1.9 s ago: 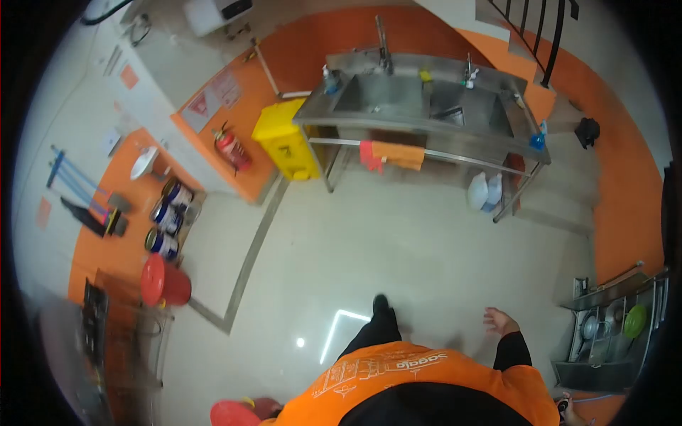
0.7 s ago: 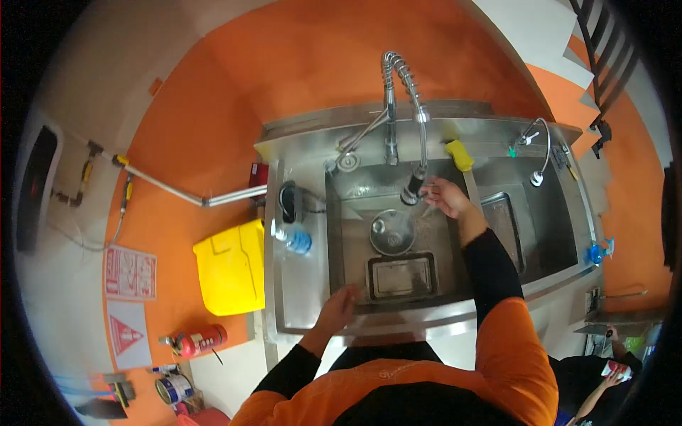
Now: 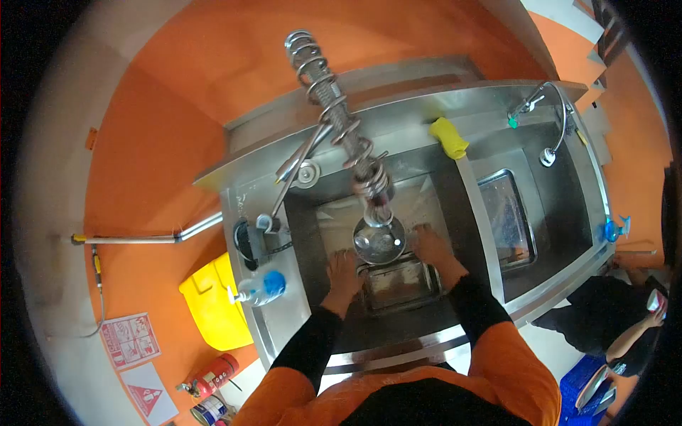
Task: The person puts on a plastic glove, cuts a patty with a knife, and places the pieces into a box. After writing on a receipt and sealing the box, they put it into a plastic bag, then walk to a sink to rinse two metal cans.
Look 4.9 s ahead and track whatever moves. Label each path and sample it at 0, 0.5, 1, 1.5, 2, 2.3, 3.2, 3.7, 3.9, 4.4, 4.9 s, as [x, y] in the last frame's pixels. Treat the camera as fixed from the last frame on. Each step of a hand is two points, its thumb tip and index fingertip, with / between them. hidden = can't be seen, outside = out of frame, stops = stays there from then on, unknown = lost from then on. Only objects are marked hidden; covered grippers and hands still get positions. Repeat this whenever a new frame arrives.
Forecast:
silver metal can: hidden hidden hidden [335, 287] [327, 289] [331, 298] [330, 293] [353, 324] [373, 329] [419, 309] [441, 306]
silver metal can: hidden hidden hidden hidden [430, 251] [448, 270] [453, 302] [439, 350] [462, 359] [537, 350] [565, 342]
left hand: [364, 270]/[353, 251] [368, 250]/[366, 233] [360, 255]/[355, 247] [322, 299]/[328, 274] [297, 287]/[319, 262] [319, 292]/[339, 284] [349, 302]/[344, 289] [365, 329]/[352, 307] [380, 346]/[381, 331] [430, 319]/[425, 299] [445, 309]/[440, 292]
right hand: [417, 242]/[416, 228] [437, 284]/[435, 277] [393, 251]/[386, 236] [396, 254]/[395, 228] [417, 273]/[426, 244] [436, 285]/[452, 261] [432, 313]/[458, 293] [442, 348]/[473, 341] [450, 367]/[471, 358] [516, 361]/[543, 347] [552, 350]/[579, 336]

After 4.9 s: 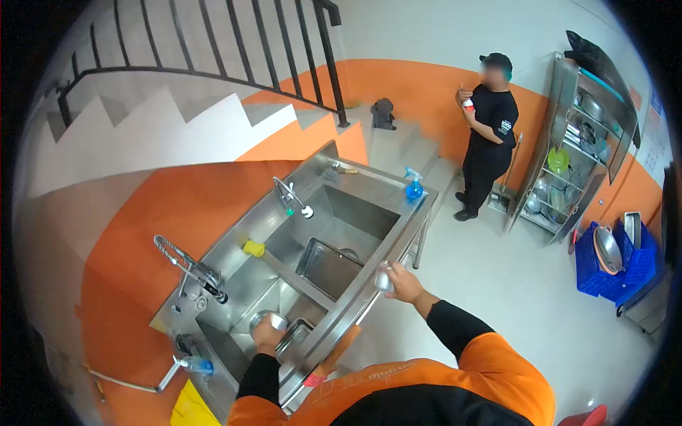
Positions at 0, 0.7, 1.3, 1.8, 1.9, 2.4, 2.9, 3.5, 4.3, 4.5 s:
silver metal can: [274, 322] [283, 306] [265, 319] [244, 333] [244, 336] [240, 342] [221, 352] [217, 343] [200, 363] [206, 367]
silver metal can: [384, 278] [335, 281] [281, 311] [244, 312] [243, 314] [235, 321] [225, 339] [213, 328] [204, 351] [213, 353]
left hand: [278, 322]/[265, 313] [267, 301]/[289, 293] [242, 319]/[273, 303] [232, 344]/[250, 315] [234, 348]/[249, 318] [230, 351]/[235, 314] [209, 358]/[224, 337] [208, 348]/[218, 332] [189, 368]/[202, 355] [195, 374]/[208, 358]
right hand: [385, 292]/[384, 264] [335, 298]/[343, 264] [291, 321]/[285, 305] [270, 322]/[264, 316] [269, 324]/[263, 319] [260, 326]/[257, 323] [240, 345]/[236, 341] [224, 328]/[220, 326] [266, 323]/[264, 323] [274, 325]/[272, 326]

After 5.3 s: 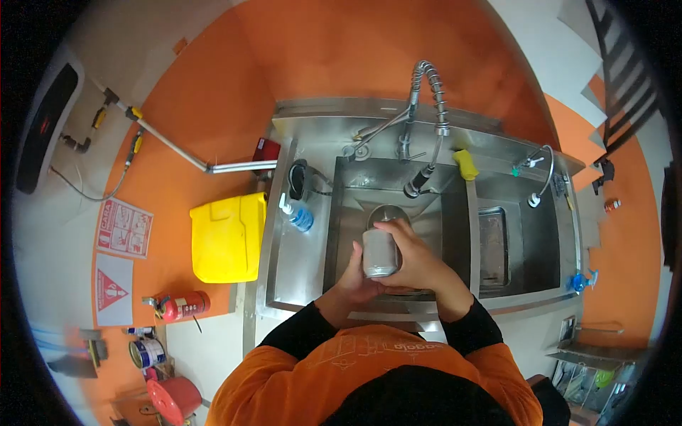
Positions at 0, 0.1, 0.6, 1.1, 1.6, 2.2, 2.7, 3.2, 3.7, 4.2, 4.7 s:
silver metal can: [379, 253] [388, 253] [377, 257] [374, 263] [373, 257] [376, 254] [374, 251] [369, 252] [329, 241] [320, 287] [373, 280]
silver metal can: hidden hidden hidden hidden [398, 237] [397, 234] [394, 228] [388, 230] [352, 228] [344, 279] [406, 286]
left hand: [351, 237]/[398, 242] [354, 238]/[405, 246] [346, 237]/[396, 240] [357, 240]/[395, 245] [350, 242]/[389, 238] [356, 240]/[389, 237] [354, 241]/[386, 233] [349, 238]/[381, 234] [302, 231]/[339, 218] [289, 277]/[324, 271] [347, 259]/[389, 269]
right hand: [380, 278]/[377, 223] [386, 280]/[380, 225] [383, 289]/[374, 226] [378, 277]/[382, 246] [391, 266]/[387, 254] [392, 265]/[393, 258] [390, 257]/[396, 254] [384, 259]/[385, 261] [411, 240]/[416, 246] [400, 230]/[399, 228] [478, 286]/[486, 275]

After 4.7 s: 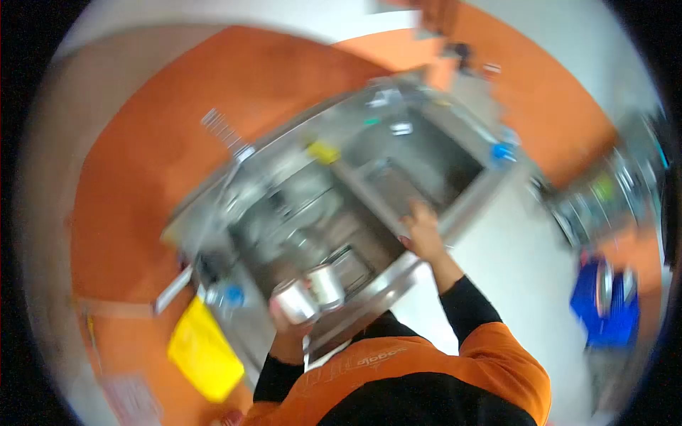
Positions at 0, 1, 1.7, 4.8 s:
silver metal can: [295, 301] [569, 318] [609, 335] hidden
silver metal can: [325, 286] [567, 332] [540, 405] hidden
left hand: [263, 301]/[300, 285] [578, 302]/[570, 321] [615, 332]/[606, 341] unknown
right hand: [401, 234]/[399, 220] [573, 333]/[566, 320] [545, 404]/[537, 410] unknown

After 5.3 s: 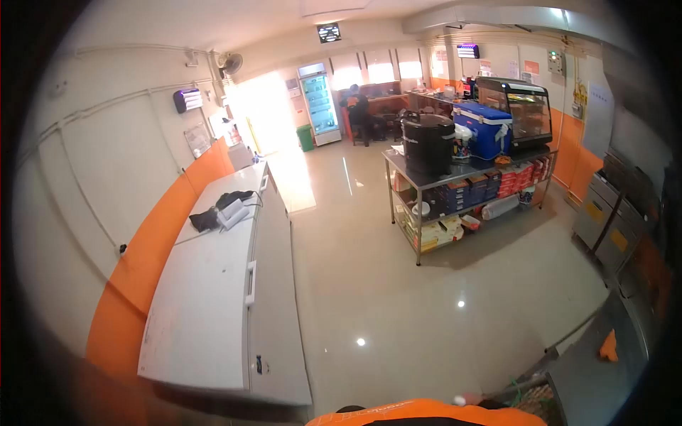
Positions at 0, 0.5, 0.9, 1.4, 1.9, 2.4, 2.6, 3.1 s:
silver metal can: [309, 406] [296, 287] [293, 220] [326, 173] [346, 145] [369, 130] [376, 125] [391, 115]
silver metal can: [460, 400] [403, 276] [381, 206] [366, 163] [395, 131] [397, 121] [405, 121] [424, 111]
left hand: [310, 424]/outside [295, 293]/[295, 304] [294, 213]/[295, 221] [321, 184]/[316, 191] [349, 144]/[344, 149] [362, 137]/[357, 142] [370, 132]/[365, 134] [393, 114]/[390, 117]
right hand: [459, 417]/[464, 417] [396, 282]/[405, 275] [397, 241]/[407, 246] [364, 163]/[368, 161] [392, 130]/[397, 132] [399, 118]/[400, 121] [407, 118]/[408, 122] [424, 109]/[427, 112]

